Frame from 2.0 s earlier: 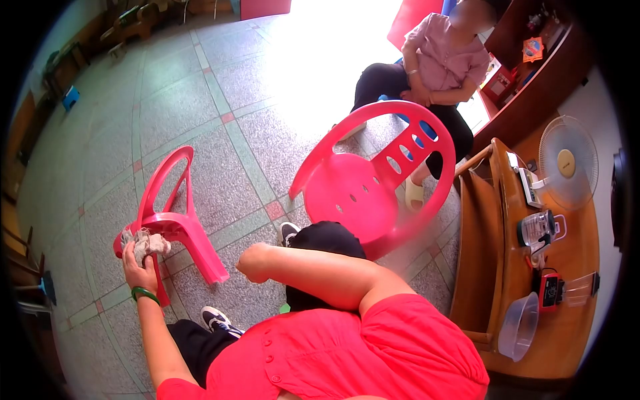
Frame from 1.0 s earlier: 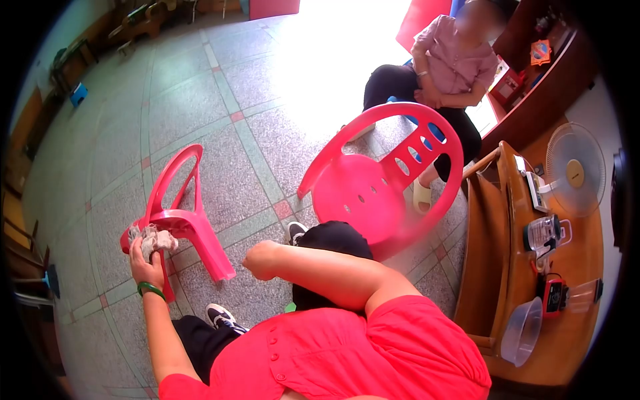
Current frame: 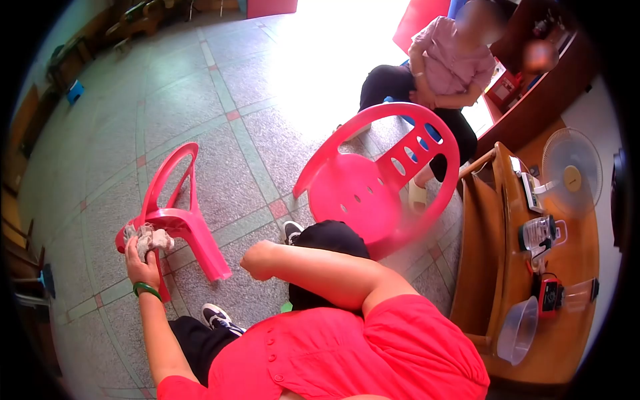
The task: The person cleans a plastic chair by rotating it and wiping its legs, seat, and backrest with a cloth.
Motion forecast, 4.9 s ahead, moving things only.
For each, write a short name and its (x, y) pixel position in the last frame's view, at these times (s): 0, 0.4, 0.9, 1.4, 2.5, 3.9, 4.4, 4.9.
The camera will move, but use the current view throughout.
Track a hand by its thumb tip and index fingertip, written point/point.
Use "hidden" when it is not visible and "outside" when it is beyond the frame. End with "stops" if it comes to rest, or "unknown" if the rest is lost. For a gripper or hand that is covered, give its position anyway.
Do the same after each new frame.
pink plastic chair: (176, 218) (176, 218) (176, 218) (176, 218) (176, 218) (171, 241) (204, 251) (207, 243)
beige cleaning cloth: (152, 239) (153, 239) (153, 239) (153, 238) (153, 238) (164, 277) (179, 283) (161, 300)
right hand: (260, 274)/(255, 270) (261, 272)/(255, 270) (259, 272)/(254, 269) (259, 272)/(253, 269) (260, 272)/(256, 269) (188, 213)/(167, 193) (225, 242)/(229, 231) (219, 238)/(229, 229)

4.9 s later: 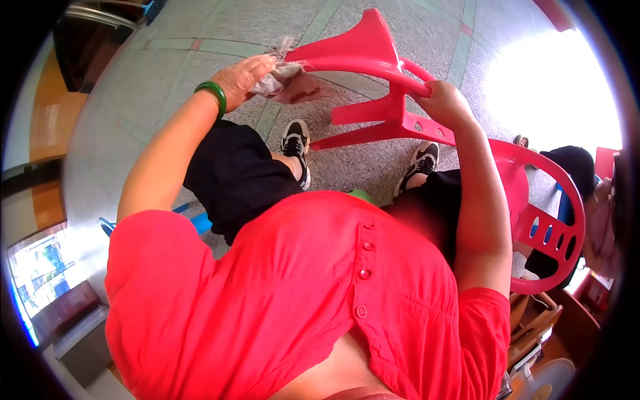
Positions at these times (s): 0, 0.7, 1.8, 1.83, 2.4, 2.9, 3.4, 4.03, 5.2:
pink plastic chair: (385, 85) (385, 83) (412, 75) (412, 76) (411, 75) (412, 77) (408, 72) stops
beige cleaning cloth: (285, 80) (176, 72) (251, 58) (251, 59) (231, 76) (277, 51) (281, 49) stops
left hand: (249, 89)/(277, 68) (165, 51)/(174, 55) (236, 58)/(244, 57) (235, 57)/(243, 56) (227, 72)/(235, 75) (280, 44)/(271, 40) (288, 36)/(272, 39) stops
right hand: (412, 95)/(422, 98) (409, 87)/(414, 93) (390, 102)/(388, 99) (389, 101)/(389, 99) (390, 100)/(390, 99) (388, 97)/(387, 96) (389, 97)/(390, 96) (391, 96)/(392, 96) unknown

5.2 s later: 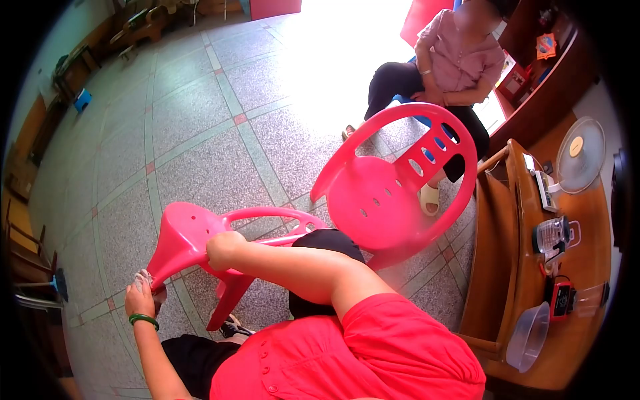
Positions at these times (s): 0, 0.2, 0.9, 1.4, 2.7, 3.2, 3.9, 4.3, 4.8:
pink plastic chair: (211, 235) (211, 235) (211, 254) (197, 271) (187, 262) (184, 255) (183, 258) (192, 237) (197, 242)
beige cleaning cloth: (150, 286) (151, 285) (156, 296) (144, 275) (143, 271) (133, 230) (181, 236) (189, 261) (167, 209)
left hand: (144, 280)/(139, 283) (144, 280)/(139, 284) (148, 292)/(145, 281) (139, 274)/(138, 279) (120, 273)/(126, 261) (116, 227)/(117, 222) (206, 241)/(204, 224) (180, 271)/(185, 253) (185, 229)/(178, 210)

